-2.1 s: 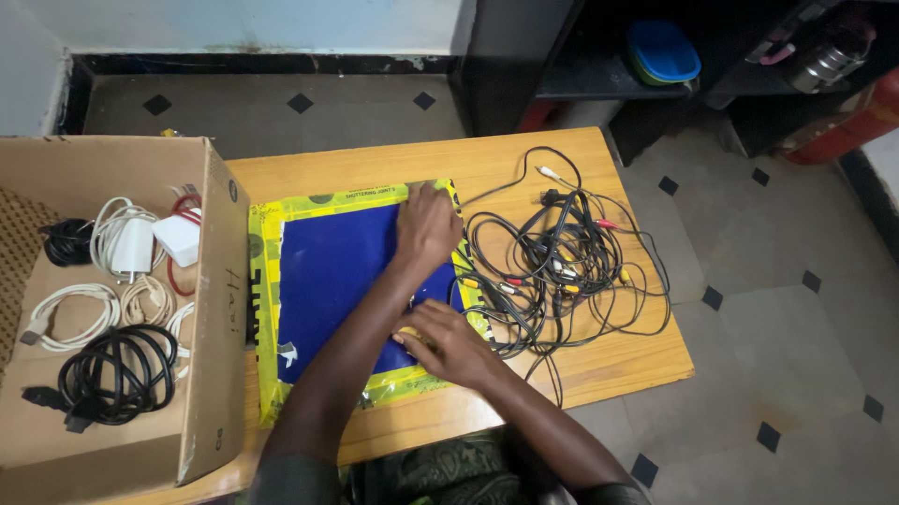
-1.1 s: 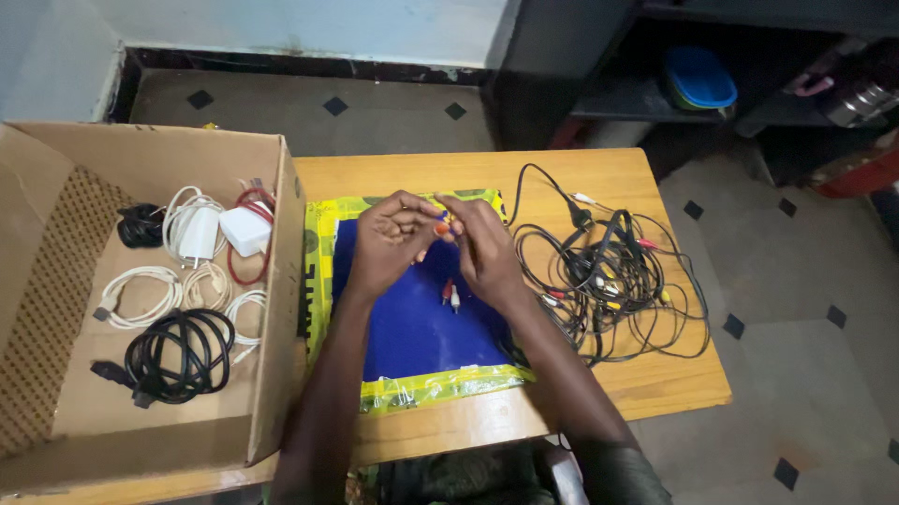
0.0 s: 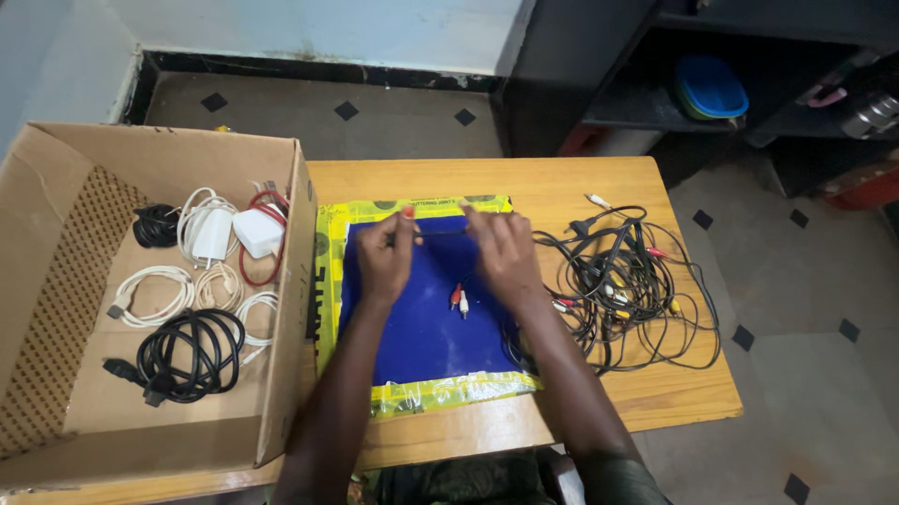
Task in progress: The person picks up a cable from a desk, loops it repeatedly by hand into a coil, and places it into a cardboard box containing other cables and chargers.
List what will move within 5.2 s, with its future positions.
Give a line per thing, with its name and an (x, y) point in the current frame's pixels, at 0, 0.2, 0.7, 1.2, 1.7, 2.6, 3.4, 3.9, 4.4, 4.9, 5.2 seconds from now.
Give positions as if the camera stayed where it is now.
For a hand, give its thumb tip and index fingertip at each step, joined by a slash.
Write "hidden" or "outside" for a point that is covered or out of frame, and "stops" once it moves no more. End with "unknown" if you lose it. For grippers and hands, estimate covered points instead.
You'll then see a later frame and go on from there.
black power cable: (444, 233) (435, 237) (445, 229) (442, 223) (444, 230) (438, 218) (460, 218) (465, 224) (468, 231) (467, 230) (470, 213)
small yellow cloth: (450, 221) (449, 221) hidden hidden hidden hidden hidden hidden (484, 219) (484, 218) (515, 203)
left hand: (409, 213)/(418, 227) (421, 217)/(427, 231) (437, 219)/(423, 223) (413, 209)/(407, 222) (425, 215)/(417, 223) (409, 205)/(398, 196) (446, 222)/(434, 220) (452, 228)/(442, 224) (463, 235)/(454, 228) (461, 236)/(452, 229) (436, 219)/(436, 212)
right hand: (481, 237)/(467, 202) (458, 255)/(445, 220) (473, 240)/(455, 211) (479, 230)/(466, 203) (474, 242)/(459, 216) (481, 231)/(479, 215) (494, 229)/(484, 212) (495, 235)/(480, 213) (485, 241)/(477, 216) (485, 238)/(478, 215) (510, 220)/(508, 202)

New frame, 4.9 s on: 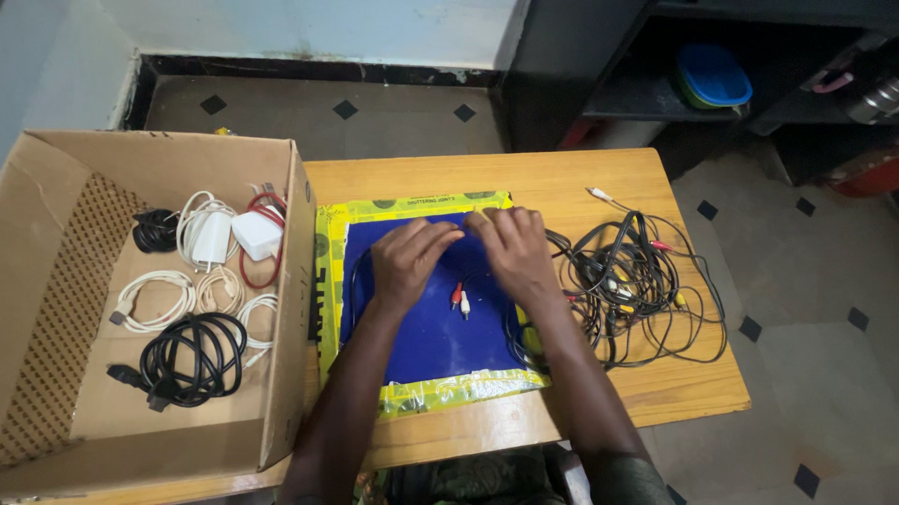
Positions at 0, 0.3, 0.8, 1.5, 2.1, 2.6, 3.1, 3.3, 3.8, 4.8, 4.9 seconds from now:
black power cable: (465, 229) (467, 211) (468, 212) (458, 211) (463, 213) (461, 213) stops
small yellow cloth: (482, 216) (512, 200) hidden hidden hidden hidden (477, 213) (477, 217) hidden hidden hidden
left hand: (458, 235)/(449, 228) (434, 218)/(433, 211) (443, 224)/(441, 212) (434, 217)/(431, 207) (444, 228)/(440, 219) (440, 225)/(432, 209) (451, 232)/(443, 220) (443, 223)/(434, 214) (453, 230)/(444, 218) (436, 219)/(423, 207) (439, 222)/(427, 214)
right hand: (484, 236)/(475, 213) (508, 217)/(505, 199) (499, 220)/(497, 200) (488, 224)/(487, 205) (493, 221)/(491, 204) (497, 220)/(492, 207) (477, 230)/(474, 213) (475, 233)/(471, 214) (476, 239)/(468, 217) (486, 226)/(483, 217) (488, 225)/(485, 218)

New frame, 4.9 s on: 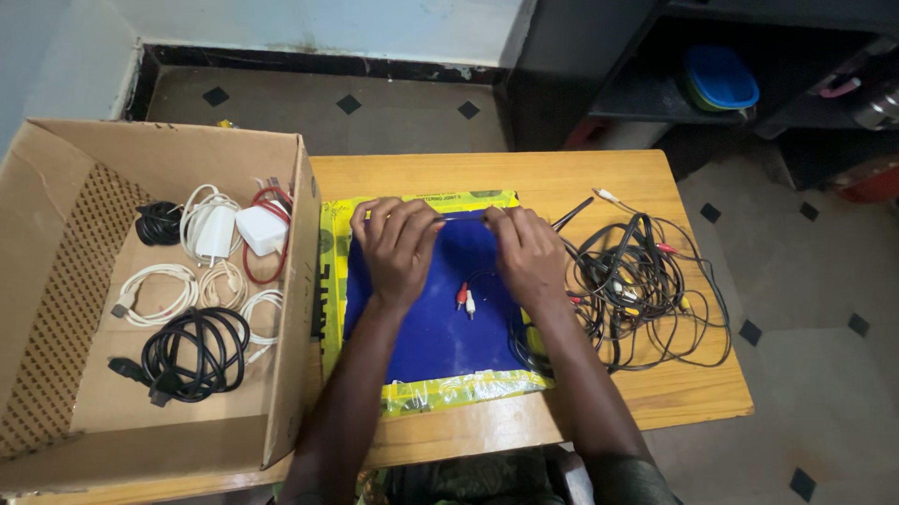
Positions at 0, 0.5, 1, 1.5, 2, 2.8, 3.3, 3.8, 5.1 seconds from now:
left hand: (446, 220)/(433, 212) (429, 217)/(418, 219) (456, 226)/(440, 231) (463, 229)/(450, 226) (452, 231)/(442, 227) (458, 232)/(443, 226) (460, 233)/(445, 227) (458, 230)/(446, 223) (448, 225)/(441, 214)
right hand: (494, 225)/(492, 217) (488, 225)/(489, 212) (483, 236)/(486, 219) (489, 235)/(486, 218) (483, 241)/(480, 222) (506, 225)/(498, 211) (507, 223)/(507, 206) (500, 231)/(492, 211) (508, 219)/(510, 206)

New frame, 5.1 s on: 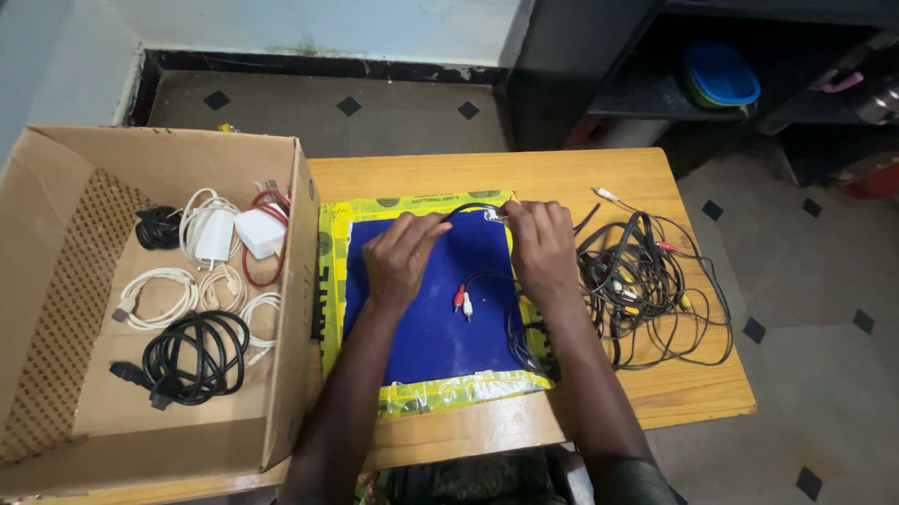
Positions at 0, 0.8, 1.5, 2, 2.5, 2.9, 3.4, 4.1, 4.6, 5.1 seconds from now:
black power cable: (472, 206) (467, 224) (454, 230) (454, 223) (450, 231) (449, 235) (463, 227) (470, 224) (457, 214) (442, 208)
small yellow cloth: hidden (484, 218) (483, 217) (491, 209) (482, 218) (471, 223) (483, 215) (489, 215) (493, 214) (501, 208)
left hand: (447, 226)/(440, 215) (461, 237)/(460, 222) (455, 235)/(433, 227) (432, 219)/(420, 233) (430, 223)/(420, 240) (432, 220)/(422, 241) (450, 219)/(432, 210) (459, 224)/(450, 225) (442, 216)/(430, 202) (407, 209)/(404, 212)
right hand: (507, 219)/(509, 207) (490, 241)/(479, 214) (484, 240)/(477, 216) (493, 230)/(491, 213) (484, 237)/(480, 218) (472, 244)/(468, 226) (488, 237)/(478, 217) (484, 228)/(482, 217) (492, 229)/(489, 217) (498, 221)/(497, 210)

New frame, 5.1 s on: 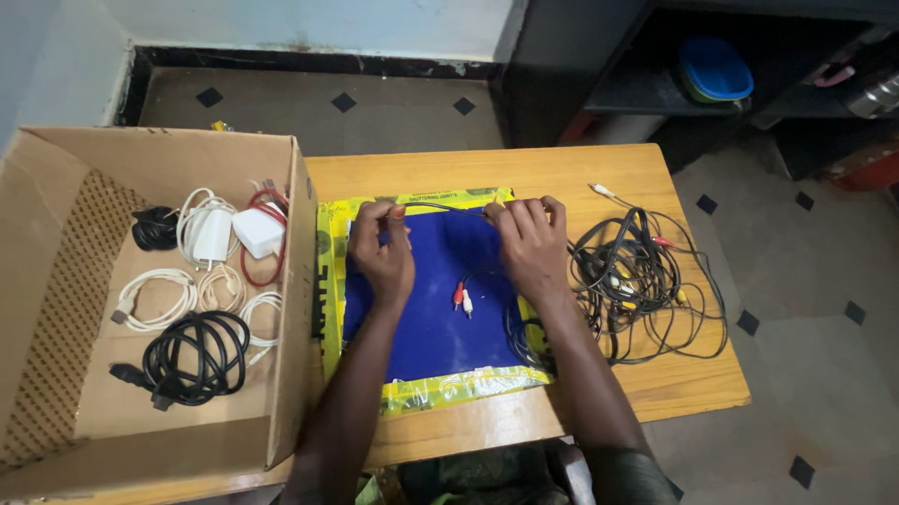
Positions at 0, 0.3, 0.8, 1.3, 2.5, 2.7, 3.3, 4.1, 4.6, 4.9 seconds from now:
black power cable: (438, 206) (464, 225) (457, 210) (449, 199) (466, 209) (466, 222) (476, 222) (476, 227) (472, 210) (457, 210)
left hand: (404, 207)/(401, 210) (457, 223)/(456, 207) (430, 214)/(430, 209) (416, 210)/(410, 196) (447, 220)/(447, 207) (464, 232)/(460, 218) (467, 235)/(465, 222) (463, 232)/(453, 225) (455, 226)/(453, 213) (443, 218)/(441, 208)
right hand: (495, 218)/(493, 207) (494, 236)/(483, 216) (503, 218)/(501, 208) (505, 214)/(503, 204) (503, 212)/(501, 191) (489, 233)/(478, 209) (495, 225)/(488, 204) (499, 218)/(493, 196) (504, 223)/(492, 190) (484, 233)/(470, 199)

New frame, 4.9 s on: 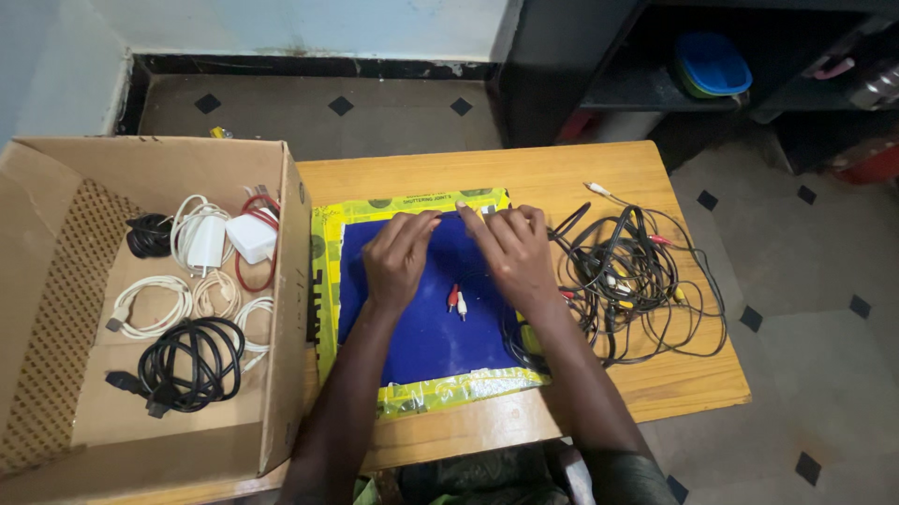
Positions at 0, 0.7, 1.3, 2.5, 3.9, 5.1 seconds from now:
black power cable: (449, 213) (453, 223) (456, 224) (447, 196) (457, 227) (456, 174)
left hand: (436, 222)/(434, 211) (453, 234)/(447, 224) (452, 232)/(442, 215) (409, 206)/(401, 202) (444, 226)/(431, 222) (415, 215)/(410, 208)
right hand: (477, 236)/(463, 202) (480, 241)/(464, 209) (487, 239)/(463, 202) (510, 213)/(499, 196) (486, 234)/(474, 215) (505, 210)/(502, 178)

